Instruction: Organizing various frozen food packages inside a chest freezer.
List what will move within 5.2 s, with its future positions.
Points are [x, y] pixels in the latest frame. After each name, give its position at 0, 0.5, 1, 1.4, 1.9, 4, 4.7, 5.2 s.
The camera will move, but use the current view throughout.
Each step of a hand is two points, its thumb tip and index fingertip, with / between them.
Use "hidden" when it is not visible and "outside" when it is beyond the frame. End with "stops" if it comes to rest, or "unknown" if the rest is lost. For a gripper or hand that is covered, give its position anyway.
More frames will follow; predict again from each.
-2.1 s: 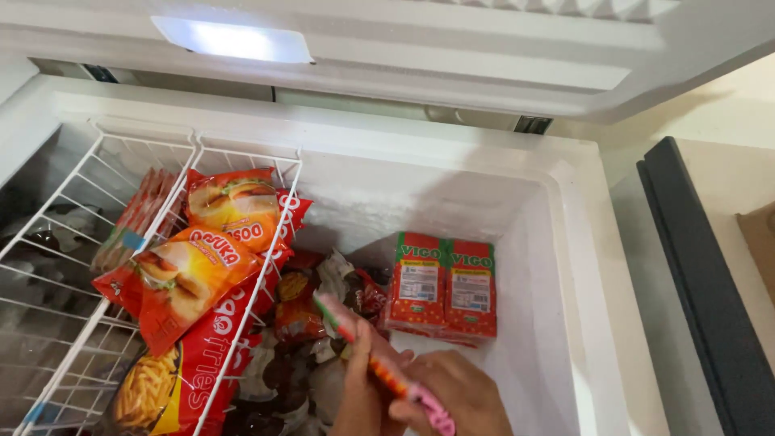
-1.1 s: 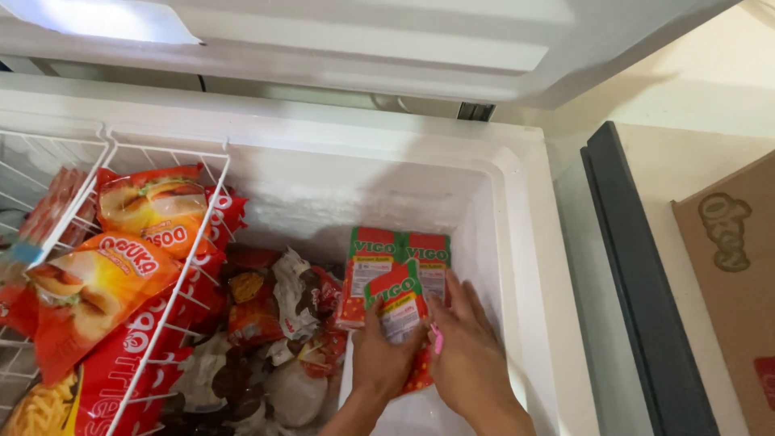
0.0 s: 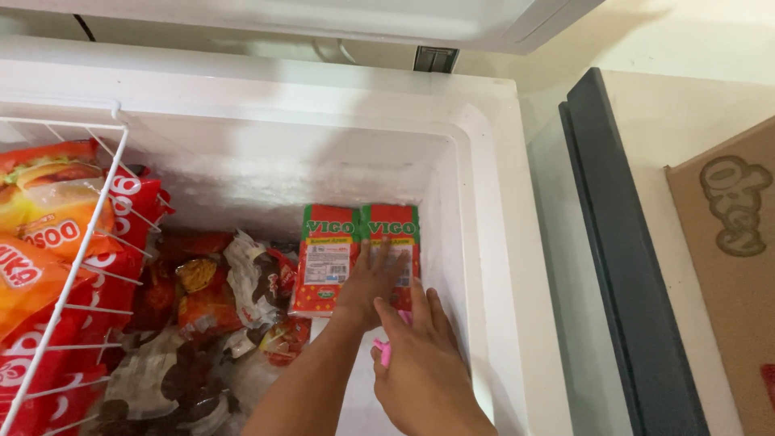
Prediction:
red and green Vigo pack: hidden hidden hidden hidden hidden [216, 370] outside outside
small pink cloth: [384, 349] [377, 363] [384, 349] [398, 333] outside hidden hidden hidden
left hand: [390, 303]/[405, 254] [336, 281]/[304, 271] [329, 278]/[291, 266] [299, 292]/[277, 280] outside [161, 400]/[172, 331] outside/[247, 404] [194, 424]/[244, 414]
right hand: [379, 359]/[382, 302] [373, 365]/[376, 310] [379, 353]/[381, 300] [388, 329]/[380, 297] [144, 395]/[150, 435] [288, 380]/[282, 353] outside/[254, 420] outside/[246, 407]

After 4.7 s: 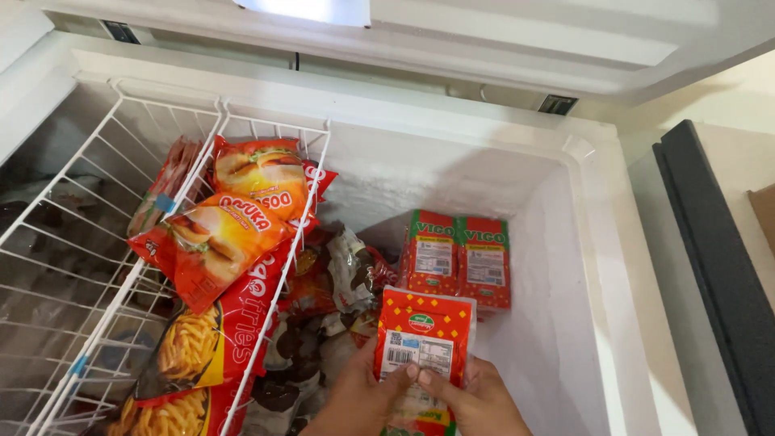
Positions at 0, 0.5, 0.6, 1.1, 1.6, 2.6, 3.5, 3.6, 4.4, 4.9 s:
red and green Vigo pack: [421, 361] [413, 359] [413, 359] [431, 352] [422, 344] [406, 414] [415, 393] [413, 386] [393, 382] [426, 386]
small pink cloth: hidden hidden hidden hidden hidden hidden hidden hidden [455, 376] [484, 329]
left hand: [415, 366]/[417, 337] [383, 344]/[409, 347] [388, 345]/[407, 340] [414, 391]/[407, 335] [419, 372]/[401, 334] [381, 336]/[396, 340] [413, 352]/[403, 329] [417, 356]/[412, 330] [388, 332]/[379, 342] [403, 342]/[399, 346]
right hand: [421, 374]/[416, 353] [433, 370]/[412, 341] [409, 395]/[407, 348] [448, 335]/[440, 339] [444, 336]/[442, 357] [401, 390]/[397, 385] [474, 328]/[437, 350] [450, 333]/[430, 337] [480, 337]/[475, 333] [497, 323]/[495, 306]

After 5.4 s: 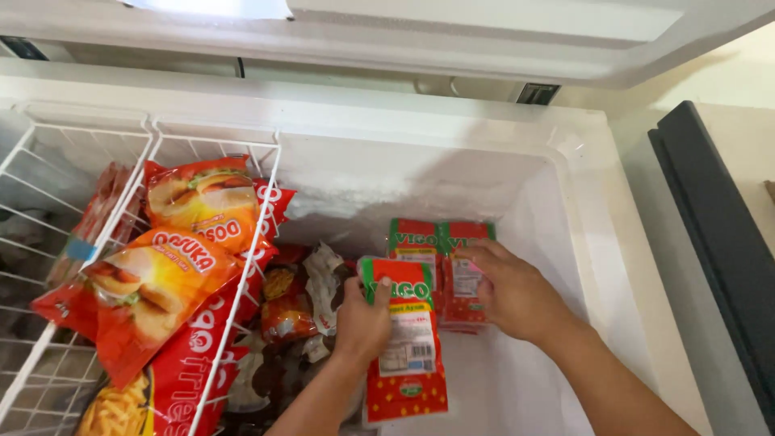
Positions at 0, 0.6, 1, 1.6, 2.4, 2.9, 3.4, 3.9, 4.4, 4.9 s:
red and green Vigo pack: [402, 338] [412, 270] [419, 267] [416, 269] [413, 262] stops
red and green Vigo pack: hidden hidden hidden hidden hidden [58, 230] [5, 263] [275, 300] [431, 343] [379, 387]
small pink cloth: hidden hidden hidden hidden [123, 334] [99, 306] [79, 282] hidden hidden hidden
left hand: [389, 281]/[372, 281] [417, 254]/[385, 230] [430, 249]/[393, 219] [409, 253]/[373, 236] [54, 319]/[58, 328] [72, 346]/[55, 342] outside/[42, 311] [159, 397]/[223, 348] [397, 390]/[409, 368] [381, 399]/[380, 364]
right hand: [486, 290]/[463, 254] [503, 282]/[472, 240] [503, 280]/[472, 240] [498, 258]/[483, 226] [108, 337]/[114, 313] [35, 288]/[79, 284] [57, 240]/[62, 252] [324, 343]/[324, 320] [447, 373]/[446, 362] [388, 411]/[387, 377]

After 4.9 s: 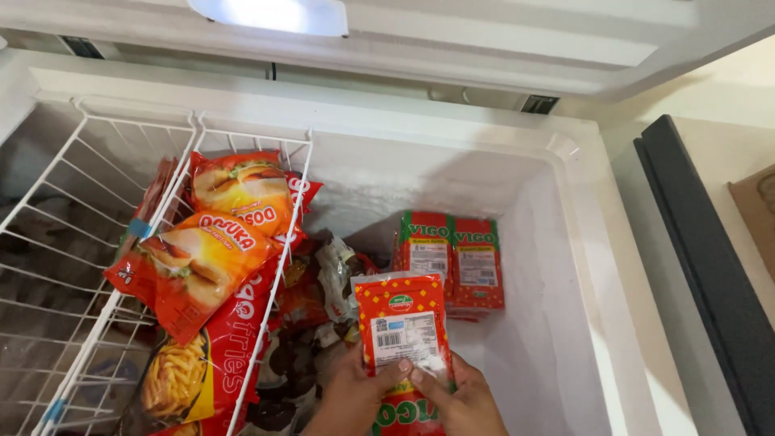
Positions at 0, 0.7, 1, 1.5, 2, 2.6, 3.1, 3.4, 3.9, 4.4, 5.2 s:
red and green Vigo pack: [406, 355] [420, 366] [440, 371] [399, 358] [409, 375] [408, 331] [359, 343] [434, 371] [453, 352] [467, 262] [481, 260]
small pink cloth: hidden hidden hidden [411, 355] [442, 364] [471, 373] [497, 328] [512, 299] [539, 251] [520, 251] [521, 255]
left hand: [409, 364]/[405, 336] [398, 341]/[401, 347] [411, 338]/[407, 355] [391, 351]/[414, 334] [403, 360]/[437, 376] [400, 376]/[371, 309] [333, 321]/[370, 318] [431, 368]/[447, 382] [444, 339]/[470, 334] [464, 253]/[452, 232] [480, 311]/[485, 253]
right hand: [415, 374]/[411, 348] [419, 353]/[422, 343] [493, 329]/[451, 336] [417, 356]/[418, 318] [427, 345]/[430, 308] [445, 343]/[437, 335] [403, 373]/[422, 335] [470, 317]/[485, 290] [532, 248]/[527, 219] [524, 261]/[510, 222] [520, 261]/[511, 226]

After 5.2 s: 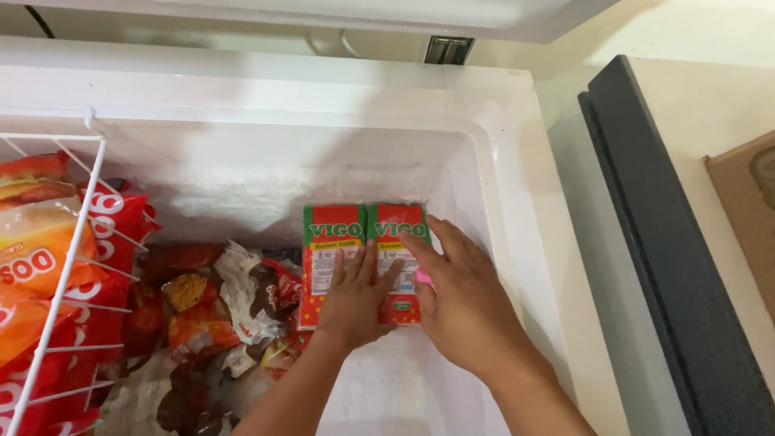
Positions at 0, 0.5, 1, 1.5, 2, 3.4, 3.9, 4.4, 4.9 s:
red and green Vigo pack: hidden hidden hidden outside outside [242, 391] [215, 433] outside outside
red and green Vigo pack: hidden hidden hidden outside outside [285, 363] [347, 433] outside outside
small pink cloth: [423, 277] [424, 276] [404, 290] outside outside hidden hidden hidden hidden
left hand: [396, 332]/[397, 258] [402, 333]/[393, 250] [278, 309]/[279, 323] outside outside outside/[248, 358] outside/[267, 407] outside/[227, 392] outside
right hand: [421, 286]/[408, 238] [423, 285]/[406, 238] [361, 294]/[381, 279] outside outside unknown

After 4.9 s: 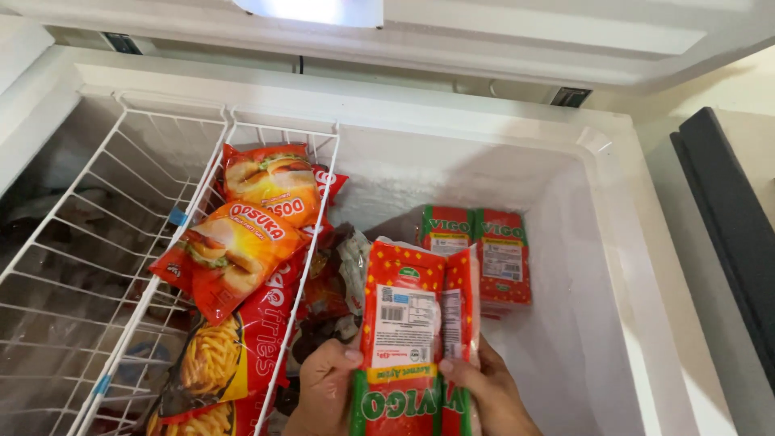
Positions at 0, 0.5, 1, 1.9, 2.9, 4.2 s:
red and green Vigo pack: [400, 342] [393, 342] [369, 338] [384, 353] [371, 346] [429, 364]
red and green Vigo pack: [458, 339] [470, 343] [538, 315] [429, 365] [413, 344] [428, 390]
small pink cloth: hidden hidden hidden hidden [384, 396] [504, 348]
left hand: [359, 354]/[400, 328] [323, 328]/[386, 306] [353, 313]/[389, 312] [414, 358]/[424, 327] [372, 339]/[404, 342] [408, 414]/[410, 361]
right hand: [447, 361]/[448, 324] [480, 330]/[460, 329] [537, 334]/[537, 304] [426, 366]/[439, 329] [390, 399]/[400, 341] [490, 339]/[473, 332]

